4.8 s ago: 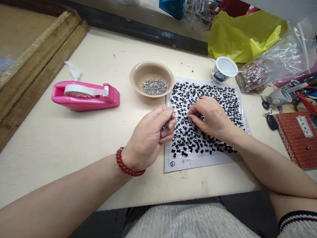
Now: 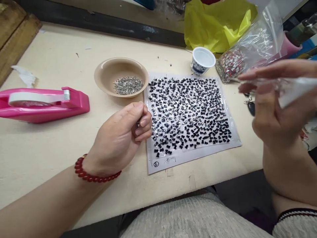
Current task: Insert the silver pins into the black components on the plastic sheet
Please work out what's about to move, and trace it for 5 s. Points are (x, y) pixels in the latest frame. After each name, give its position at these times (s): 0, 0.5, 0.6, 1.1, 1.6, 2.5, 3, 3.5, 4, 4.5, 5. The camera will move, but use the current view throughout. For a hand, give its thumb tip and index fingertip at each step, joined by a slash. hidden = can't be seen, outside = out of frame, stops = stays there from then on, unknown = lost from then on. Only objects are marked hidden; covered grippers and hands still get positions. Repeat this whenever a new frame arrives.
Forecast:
small white plastic glue applicator: (287, 89) (206, 59) (205, 59) (212, 55) stops
handful of silver pins: (139, 124) (144, 127) (145, 127) (149, 126) hidden hidden hidden (163, 155) (157, 141) (150, 125) (149, 125)
left hand: (143, 105)/(145, 118) (151, 111)/(149, 127) (155, 113)/(152, 126) (167, 123)/(164, 132) (160, 117)/(168, 115) (162, 114)/(152, 136) (173, 128)/(166, 144) (188, 167)/(173, 170) (167, 124)/(174, 127) (168, 120)/(170, 127) (165, 120)/(166, 117)
right hand: (260, 84)/(254, 67) (210, 53)/(206, 54) (209, 58)/(206, 56) (163, 124)/(166, 124) (202, 111)/(202, 113) (198, 112)/(198, 117) (197, 116)/(198, 115) (182, 163)/(181, 161) (208, 108)/(206, 110) (203, 112)/(201, 115) (201, 112)/(200, 115)

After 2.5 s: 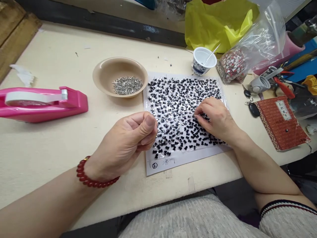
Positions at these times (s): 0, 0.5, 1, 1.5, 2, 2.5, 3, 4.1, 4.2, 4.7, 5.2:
handful of silver pins: hidden hidden (162, 157) (156, 142) (148, 126) (148, 125) (151, 129) (165, 152) (166, 152) hidden hidden
left hand: (161, 115)/(151, 137) (172, 129)/(164, 145) (187, 169)/(172, 172) (166, 125)/(174, 129) (167, 121)/(169, 128) (164, 120)/(166, 117) (171, 124)/(166, 134) (189, 160)/(177, 163) (189, 159)/(177, 162) (175, 133)/(183, 137) (170, 127)/(177, 131)
right hand: (199, 113)/(198, 118) (197, 117)/(198, 116) (181, 165)/(180, 163) (208, 109)/(206, 111) (204, 112)/(202, 116) (201, 112)/(201, 116) (201, 113)/(201, 116) (185, 160)/(184, 160) (185, 161)/(184, 160) (199, 117)/(198, 121) (192, 121)/(191, 125)

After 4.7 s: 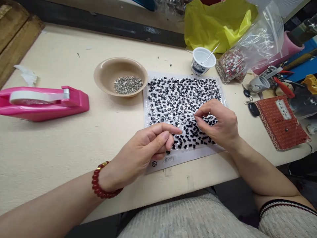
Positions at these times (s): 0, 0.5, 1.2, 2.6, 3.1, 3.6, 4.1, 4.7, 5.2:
handful of silver pins: hidden hidden hidden (163, 140) (161, 140) (159, 139) (157, 139) (165, 162) (160, 147)
left hand: (174, 131)/(182, 135) (169, 125)/(176, 130) (172, 130)/(175, 138) (169, 128)/(178, 130) (169, 126)/(176, 144) (174, 131)/(171, 139) (178, 135)/(172, 144) (192, 176)/(177, 176) (183, 146)/(177, 155)
right hand: (198, 116)/(197, 120) (191, 120)/(191, 124) (190, 120)/(191, 124) (200, 115)/(199, 119) (197, 119)/(197, 124) (195, 120)/(195, 125) (195, 121)/(195, 123) (184, 166)/(178, 165) (200, 124)/(201, 129)

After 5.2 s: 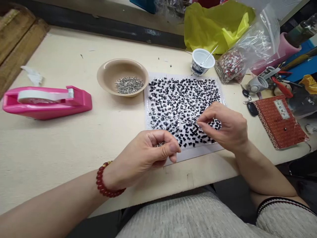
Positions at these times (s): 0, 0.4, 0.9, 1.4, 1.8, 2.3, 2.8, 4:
left hand: (183, 143)/(177, 152) (170, 125)/(161, 153) (178, 134)/(168, 148) (186, 148)/(176, 155) (180, 135)/(183, 147) (172, 126)/(175, 144) (177, 133)/(174, 144) (179, 134)/(173, 154)
right hand: (199, 122)/(200, 127) (196, 118)/(197, 122) (195, 119)/(197, 123) (189, 153)/(190, 150) (192, 136)/(193, 139) (189, 123)/(190, 127) stops

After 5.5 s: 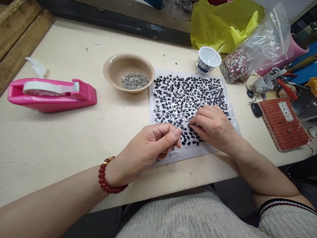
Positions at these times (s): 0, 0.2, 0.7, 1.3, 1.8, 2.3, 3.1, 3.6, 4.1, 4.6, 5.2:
left hand: (185, 129)/(178, 149) (184, 130)/(179, 149) (193, 149)/(179, 163) (192, 143)/(176, 163) (191, 142)/(178, 163) (190, 140)/(178, 163) (185, 132)/(184, 139) (187, 134)/(181, 140) (186, 132)/(179, 139) (184, 131)/(181, 135) (177, 118)/(165, 144)
right hand: (191, 122)/(193, 126) (194, 121)/(195, 125) (212, 117)/(207, 122) (189, 121)/(190, 123) (187, 119)/(192, 124) (188, 120)/(194, 125) (187, 131)/(190, 133) (185, 132)/(185, 133) (188, 134)/(185, 138) (196, 127)/(196, 132) (194, 121)/(194, 125)

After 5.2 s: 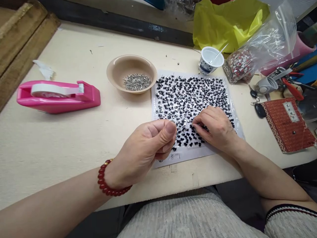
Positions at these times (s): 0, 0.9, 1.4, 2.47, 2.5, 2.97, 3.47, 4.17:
small white plastic glue applicator: (219, 54) (219, 54) (219, 54) (219, 54) (219, 54) (219, 54) (210, 59) (233, 121)
handful of silver pins: (164, 136) (164, 137) (165, 139) (171, 154) (171, 154) (168, 151) (166, 146) hidden
left hand: (180, 120)/(168, 146) (192, 136)/(178, 146) (191, 135)/(176, 149) (197, 170)/(185, 170) (197, 170)/(185, 170) (196, 163)/(182, 167) (195, 141)/(177, 159) (189, 134)/(174, 155)
right hand: (196, 122)/(196, 126) (195, 122)/(196, 125) (196, 123)/(196, 126) (197, 121)/(198, 124) (197, 121)/(198, 124) (232, 110)/(226, 109) (207, 51)/(217, 59) (227, 117)/(211, 119)

